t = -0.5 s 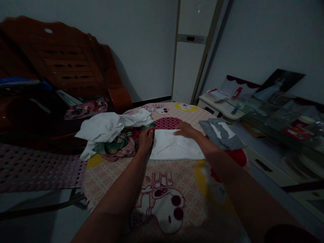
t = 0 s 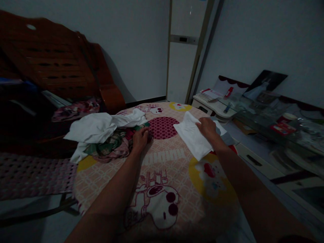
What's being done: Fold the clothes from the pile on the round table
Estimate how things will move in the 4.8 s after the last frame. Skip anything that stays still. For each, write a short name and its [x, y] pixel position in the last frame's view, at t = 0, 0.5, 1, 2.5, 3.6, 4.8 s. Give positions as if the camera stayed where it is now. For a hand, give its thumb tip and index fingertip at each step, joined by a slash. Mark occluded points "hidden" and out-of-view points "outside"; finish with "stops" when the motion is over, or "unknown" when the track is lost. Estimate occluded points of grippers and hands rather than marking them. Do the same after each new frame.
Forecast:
folded white garment: [195, 135] [209, 132] [211, 132] [214, 132] stops
white T-shirt: [93, 127] [93, 127] [93, 127] [93, 127] [93, 127] [107, 125]
left hand: [147, 131]/[149, 128] [148, 133]/[150, 129] [149, 134]/[151, 130] [151, 135]/[154, 132] [151, 136]/[155, 133] [139, 122]/[150, 126]
right hand: [197, 123]/[198, 125] [215, 123]/[217, 124] [218, 124]/[220, 124] [202, 123]/[202, 120] [176, 133]/[174, 132] [174, 139]/[171, 138]

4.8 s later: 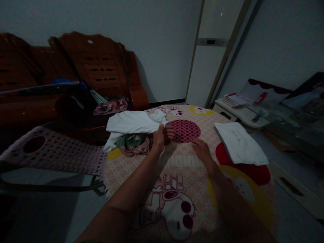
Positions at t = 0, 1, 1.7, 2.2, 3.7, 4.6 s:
white T-shirt: [136, 122] [174, 134] [178, 136] [176, 133] [182, 137] [181, 134]
left hand: [162, 122]/[171, 127] [184, 140]/[187, 139] [173, 149]/[177, 138] [170, 141]/[173, 138] [165, 126]/[162, 121] unknown
right hand: [193, 143]/[189, 142] [217, 138]/[218, 135] [214, 138]/[214, 136] [209, 139]/[207, 136] [206, 135]/[204, 132] [203, 141]/[202, 143]

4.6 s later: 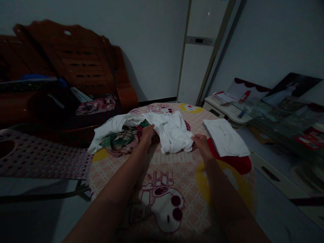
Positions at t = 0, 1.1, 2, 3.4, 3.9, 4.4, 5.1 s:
white T-shirt: [171, 132] [172, 131] [173, 135] [176, 139] [176, 140] [171, 130] [169, 132]
right hand: [192, 138]/[191, 140] [212, 130]/[208, 133] [213, 130]/[213, 127] [204, 127]/[203, 129] [196, 132]/[198, 131] [195, 114]/[195, 110] [191, 147]/[196, 151]

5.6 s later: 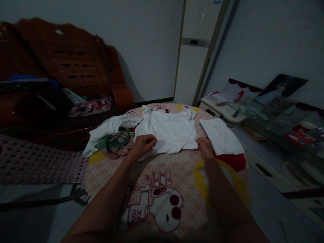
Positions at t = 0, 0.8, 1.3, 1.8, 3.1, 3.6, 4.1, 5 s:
white T-shirt: [168, 132] [169, 131] [169, 130] [168, 129] [174, 139] stops
left hand: [157, 141]/[156, 144] [162, 150]/[165, 149] [163, 149]/[161, 145] [165, 148]/[166, 141] [170, 160]/[166, 163] [169, 160]/[166, 162] [168, 161]/[167, 162] [138, 138]/[135, 132]
right hand: [195, 140]/[197, 140] [214, 133]/[215, 133] [207, 133]/[207, 131] [211, 132]/[211, 128] [200, 123]/[197, 121] [194, 119]/[193, 118] [199, 119]/[198, 116] [192, 143]/[192, 137]

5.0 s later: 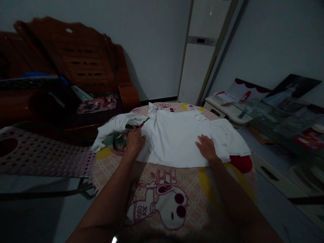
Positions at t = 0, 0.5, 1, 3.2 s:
left hand: [144, 136]/[141, 130] [145, 136]/[144, 136] [147, 136]/[145, 135] [149, 139]/[148, 130]
right hand: [197, 143]/[197, 137] [210, 141]/[208, 138] unknown

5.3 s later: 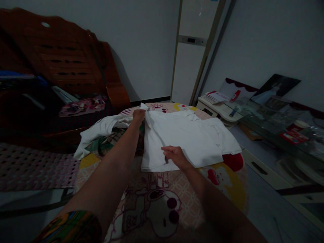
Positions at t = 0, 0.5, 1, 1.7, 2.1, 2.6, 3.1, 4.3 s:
left hand: [145, 114]/[146, 112] [162, 118]/[164, 115] unknown
right hand: [163, 153]/[160, 149] [171, 155]/[171, 153] [174, 156]/[170, 153] [169, 164]/[168, 164] [172, 160]/[175, 162] [171, 163]/[174, 166] [172, 165]/[173, 167] [172, 161]/[174, 163]

